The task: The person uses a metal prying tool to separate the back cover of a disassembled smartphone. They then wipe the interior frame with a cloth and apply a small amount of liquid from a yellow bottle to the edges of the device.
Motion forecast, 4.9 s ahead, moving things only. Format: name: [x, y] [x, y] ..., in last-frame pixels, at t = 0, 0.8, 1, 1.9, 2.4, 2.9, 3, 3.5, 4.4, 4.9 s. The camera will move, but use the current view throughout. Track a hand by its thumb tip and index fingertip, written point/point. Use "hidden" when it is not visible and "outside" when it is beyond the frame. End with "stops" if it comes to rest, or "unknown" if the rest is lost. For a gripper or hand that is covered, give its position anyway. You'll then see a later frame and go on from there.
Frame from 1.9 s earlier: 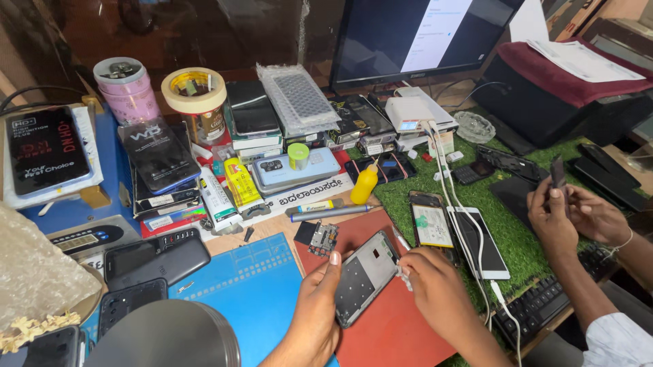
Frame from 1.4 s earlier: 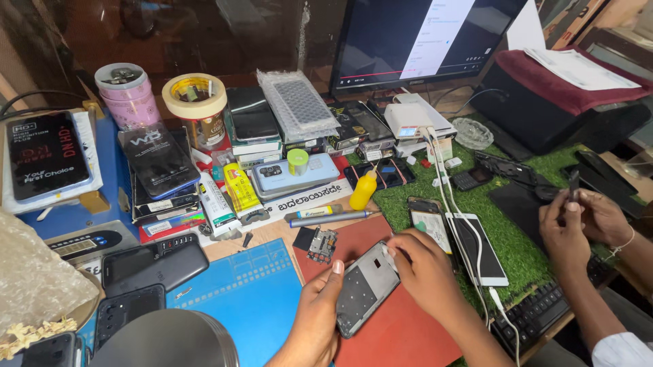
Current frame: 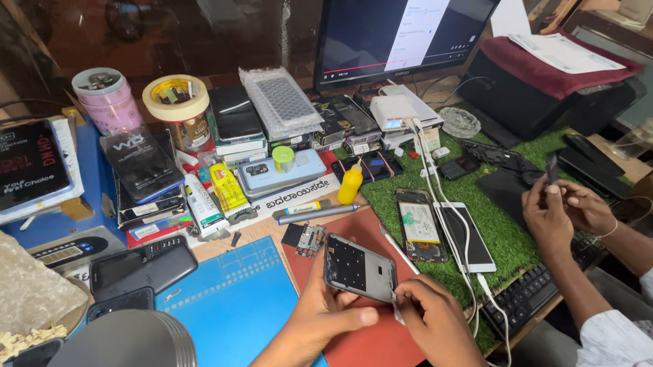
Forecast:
grey smartphone frame: [360, 269] [354, 279] [354, 278] [357, 277] [355, 283] [353, 276] [354, 276] [350, 276] [358, 277] [354, 279]
small white wiping cloth: [398, 308] [390, 272] [391, 273] [403, 287] [395, 278] [400, 289] [397, 279] [389, 262] [397, 266] [389, 264]
left hand: [368, 309]/[346, 238] [358, 296]/[338, 250] [357, 295]/[337, 251] [358, 295]/[340, 251] [359, 299]/[342, 255] [354, 293]/[336, 249] [354, 293]/[336, 249] [352, 289]/[333, 247] [366, 301]/[341, 252] [364, 301]/[339, 256]
right hand: [401, 301]/[400, 296] [391, 263]/[391, 261] [395, 270]/[393, 269] [414, 292]/[409, 293] [404, 273]/[403, 275] [403, 281]/[404, 281] [400, 272]/[401, 270] [395, 258]/[396, 255] [398, 264]/[398, 259] [401, 267]/[397, 264]

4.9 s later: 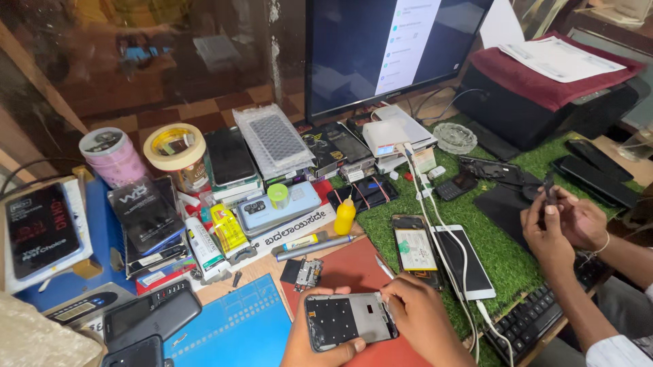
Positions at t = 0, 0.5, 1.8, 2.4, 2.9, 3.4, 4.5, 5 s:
grey smartphone frame: [350, 320] [350, 318] [343, 338] [336, 340] [338, 349] [341, 348] [355, 335] [359, 334]
small white wiping cloth: [384, 302] [395, 325] [424, 343] [395, 347] [367, 350] [368, 342] hidden hidden
left hand: [360, 343]/[335, 296] [359, 341]/[333, 295] [312, 307]/[343, 296] [298, 302]/[339, 308] [309, 307]/[351, 316] [312, 310]/[354, 323] [299, 302]/[345, 297] [305, 307]/[346, 301]
right hand: [395, 305]/[392, 302] [399, 318]/[396, 316] [425, 349]/[429, 332] outside [370, 338]/[369, 328] [508, 243]/[501, 233] [552, 207]/[539, 195] [552, 211]/[541, 198]

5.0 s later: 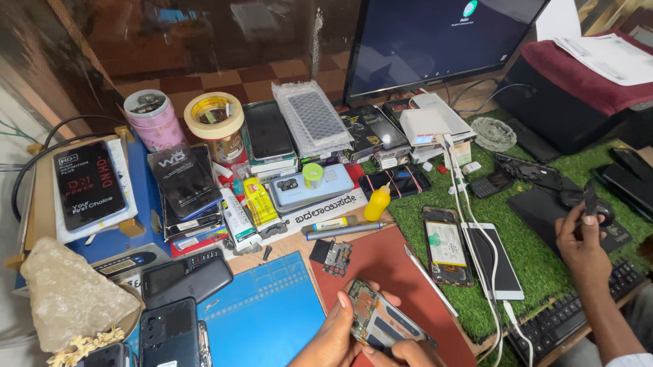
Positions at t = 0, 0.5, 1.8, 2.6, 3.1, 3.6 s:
grey smartphone frame: [389, 323] [385, 323] [383, 332] [377, 329] [376, 323] [379, 316]
small white wiping cloth: hidden hidden [444, 308] [415, 261] [398, 249] [398, 249]
left hand: [337, 291]/[376, 290] [343, 293]/[371, 284] [324, 286]/[380, 292] [331, 283]/[376, 292] [327, 283]/[370, 286] [351, 302]/[361, 271]
right hand: [598, 221]/[588, 206] [434, 318]/[425, 299] [445, 305]/[443, 290] [422, 265]/[418, 258] [416, 321]/[414, 304] [392, 340]/[388, 327]

